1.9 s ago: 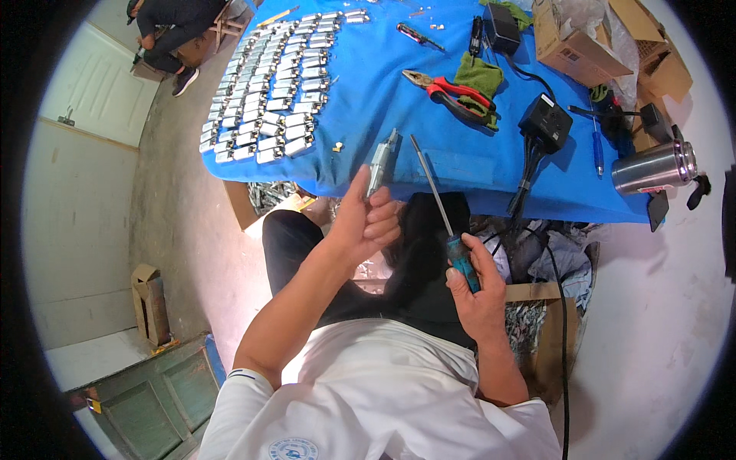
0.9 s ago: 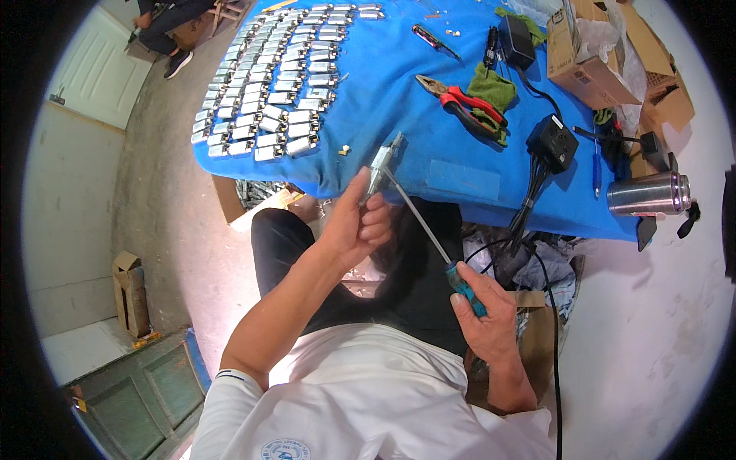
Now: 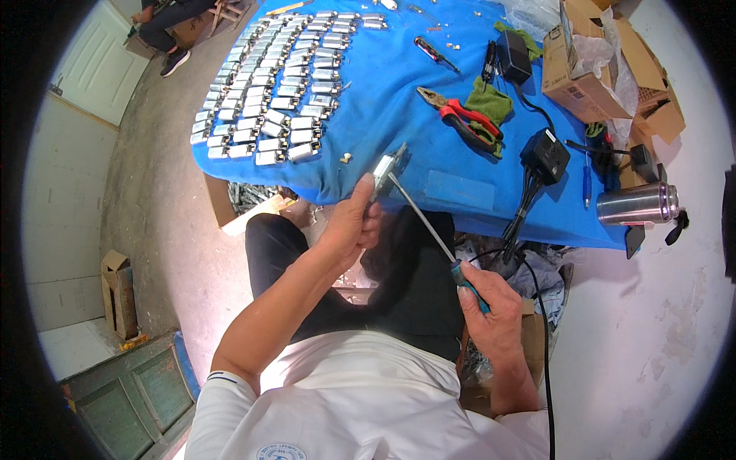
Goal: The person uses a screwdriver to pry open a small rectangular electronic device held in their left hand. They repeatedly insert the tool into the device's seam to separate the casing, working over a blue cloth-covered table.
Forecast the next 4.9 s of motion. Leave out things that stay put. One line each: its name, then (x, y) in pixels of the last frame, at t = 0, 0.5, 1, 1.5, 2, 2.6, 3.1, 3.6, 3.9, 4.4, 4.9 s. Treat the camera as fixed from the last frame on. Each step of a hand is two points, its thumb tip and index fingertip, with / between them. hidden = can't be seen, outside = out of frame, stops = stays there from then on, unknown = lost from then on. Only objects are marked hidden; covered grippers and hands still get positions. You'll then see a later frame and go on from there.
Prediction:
small silver rectangular metal device: (386, 170) (384, 169) (381, 166) (383, 170) (384, 170) (384, 177) (393, 230) (394, 281) (397, 277) (388, 248) (393, 223)
long screwdriver with teal handle: (451, 258) (455, 243) (456, 229) (457, 239) (454, 252) (452, 210) (419, 186) (381, 234) (382, 228) (484, 214) (474, 165)
left hand: (367, 175)/(367, 213) (366, 173)/(366, 212) (366, 172)/(365, 213) (366, 174)/(364, 215) (367, 174)/(364, 213) (368, 184)/(369, 225) (377, 229)/(402, 267) (365, 237)/(381, 260) (369, 238)/(381, 260) (350, 222)/(358, 251) (355, 212)/(363, 243)
right hand: (465, 292)/(466, 266) (475, 277)/(473, 249) (478, 262)/(470, 235) (484, 273)/(477, 248) (479, 285)/(474, 261) (431, 246)/(438, 236) (399, 235)/(401, 217) (396, 282)/(387, 253) (399, 277)/(390, 253) (454, 247)/(454, 239) (435, 201)/(446, 194)

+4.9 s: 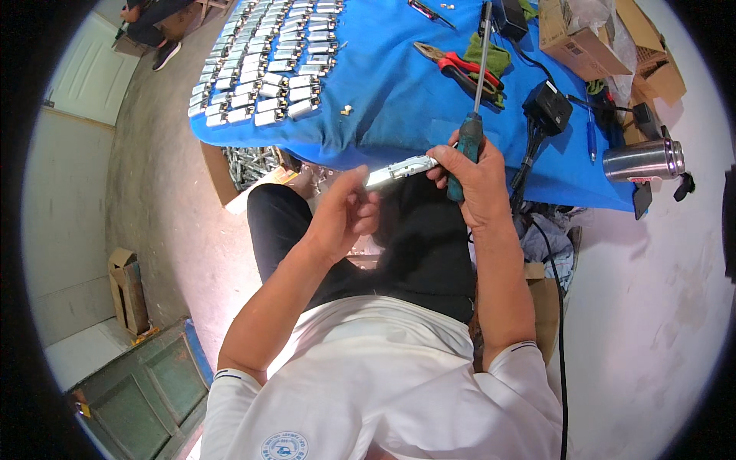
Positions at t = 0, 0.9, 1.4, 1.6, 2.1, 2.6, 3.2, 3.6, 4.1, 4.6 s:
small silver rectangular metal device: (398, 172) (396, 130) (397, 131) (399, 132) (400, 134) (398, 128) (401, 130) (402, 131) (403, 127) (400, 124)
long screwdriver with teal handle: (476, 110) (469, 70) (476, 210) (476, 210) (484, 210) (476, 206) (486, 204) (488, 203) (486, 201) (484, 197)
left hand: (358, 164)/(368, 196) (365, 131)/(375, 162) (364, 134)/(374, 168) (368, 135)/(377, 169) (378, 141)/(384, 173) (374, 139)/(383, 174) (379, 142)/(383, 174) (380, 141)/(377, 174) (383, 137)/(375, 172) (382, 135)/(370, 173)
right hand: (440, 147)/(450, 141) (448, 104)/(463, 100) (492, 245)/(499, 214) (493, 248)/(497, 218) (506, 250)/(506, 219) (497, 237)/(499, 212) (507, 236)/(507, 212) (510, 234)/(511, 210) (507, 232)/(508, 209) (505, 230)/(506, 205)

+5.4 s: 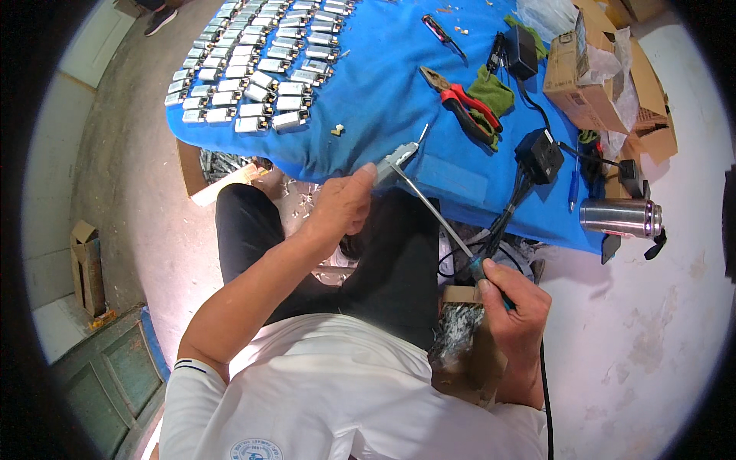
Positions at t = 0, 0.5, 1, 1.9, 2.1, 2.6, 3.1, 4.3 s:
long screwdriver with teal handle: (469, 254) (470, 251) (466, 247) (463, 242) (460, 241) (450, 240) (455, 237) (456, 242)
left hand: (370, 166)/(353, 202) (371, 163)/(352, 203) (372, 162)/(353, 205) (367, 158)/(348, 200) (369, 157)/(350, 200) (364, 155)/(344, 196) (361, 154)/(348, 194) (359, 152)/(346, 191)
right hand: (488, 283)/(491, 265) (482, 286)/(487, 260) (480, 285)/(487, 259) (477, 276)/(483, 251) (475, 272)/(481, 249) (478, 257)/(468, 245) (466, 268)/(473, 246) (470, 273)/(475, 251)

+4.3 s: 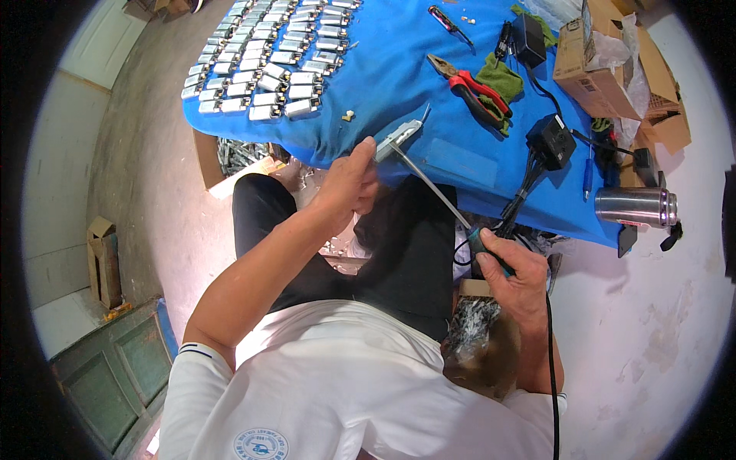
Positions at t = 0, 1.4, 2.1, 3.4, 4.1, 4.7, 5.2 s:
small silver rectangular metal device: (394, 140) (403, 187) (396, 137) stops
long screwdriver with teal handle: (467, 225) (490, 146) (454, 79) (453, 223) (458, 219) (458, 214) (483, 222)
left hand: (369, 137)/(357, 176) (368, 188)/(347, 226) (367, 140)/(355, 175) (366, 139)/(348, 175) (364, 137)/(345, 176) (363, 135)/(343, 171) (366, 137)/(348, 170)
right hand: (482, 258)/(486, 235) (455, 182)/(477, 158) (432, 105)/(445, 98) (467, 257)/(471, 230) (473, 252)/(472, 223) (479, 242)/(465, 221) (484, 253)/(491, 224)

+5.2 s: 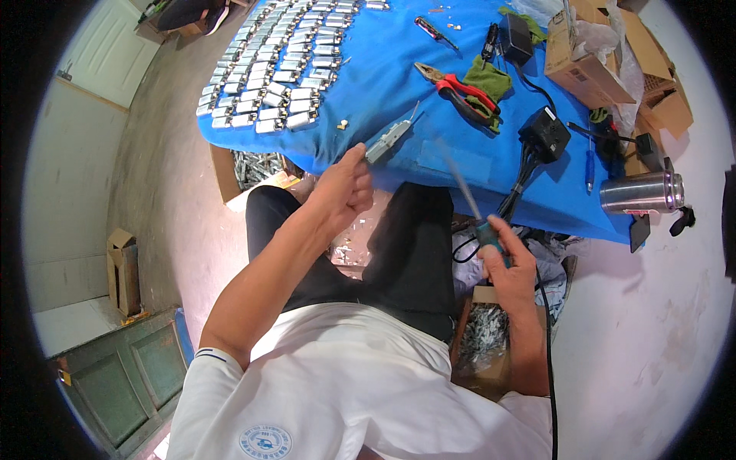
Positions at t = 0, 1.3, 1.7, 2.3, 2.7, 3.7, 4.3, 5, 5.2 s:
small silver rectangular metal device: (388, 140) (387, 208) (381, 220) (376, 205) (386, 213) (387, 208) (379, 188) (375, 197) (374, 184)
long screwdriver with teal handle: (480, 219) (385, 169) (378, 170) (468, 184) (470, 159) (457, 154) (427, 223) (450, 186) (471, 161)
left hand: (363, 143)/(347, 175) (334, 165)/(357, 220) (348, 173)/(362, 203) (330, 170)/(357, 194) (326, 200)/(358, 239) (372, 198)/(390, 232) (362, 180)/(390, 210) (356, 166)/(385, 195) (351, 159)/(386, 183)
right hand: (482, 249)/(488, 221) (398, 220)/(394, 190) (395, 206)/(389, 189) (429, 218)/(441, 202) (441, 204)/(449, 188) (422, 186)/(434, 179) (378, 245)/(387, 246) (420, 222)/(425, 214) (428, 196)/(435, 188)

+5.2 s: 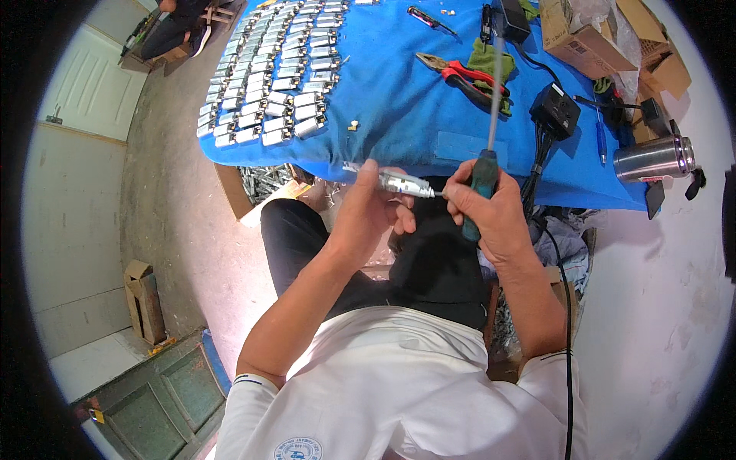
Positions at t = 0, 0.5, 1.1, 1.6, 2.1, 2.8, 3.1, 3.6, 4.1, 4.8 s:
small silver rectangular metal device: (394, 183) (410, 143) (408, 145) (409, 160) (417, 150) (423, 144) (414, 144) stops
long screwdriver with teal handle: (490, 147) (488, 81) (432, 103) (431, 116) (446, 102) (472, 102) (494, 152) (493, 224) (491, 218) (499, 213)
left hand: (367, 161)/(406, 181) (380, 137)/(416, 166) (391, 137)/(417, 173) (372, 149)/(400, 184) (387, 139)/(408, 180) (396, 135)/(400, 178) (382, 135)/(390, 182) (376, 143)/(382, 183) (380, 147)/(382, 183) (383, 150)/(382, 180)
right hand: (452, 188)/(456, 180) (456, 118)/(460, 110) (433, 134)/(438, 126) (434, 148)/(438, 135) (442, 137)/(440, 124) (449, 128)/(457, 125) (488, 185)/(496, 172) (513, 253)/(511, 226) (513, 245)/(508, 217) (523, 237)/(513, 215)

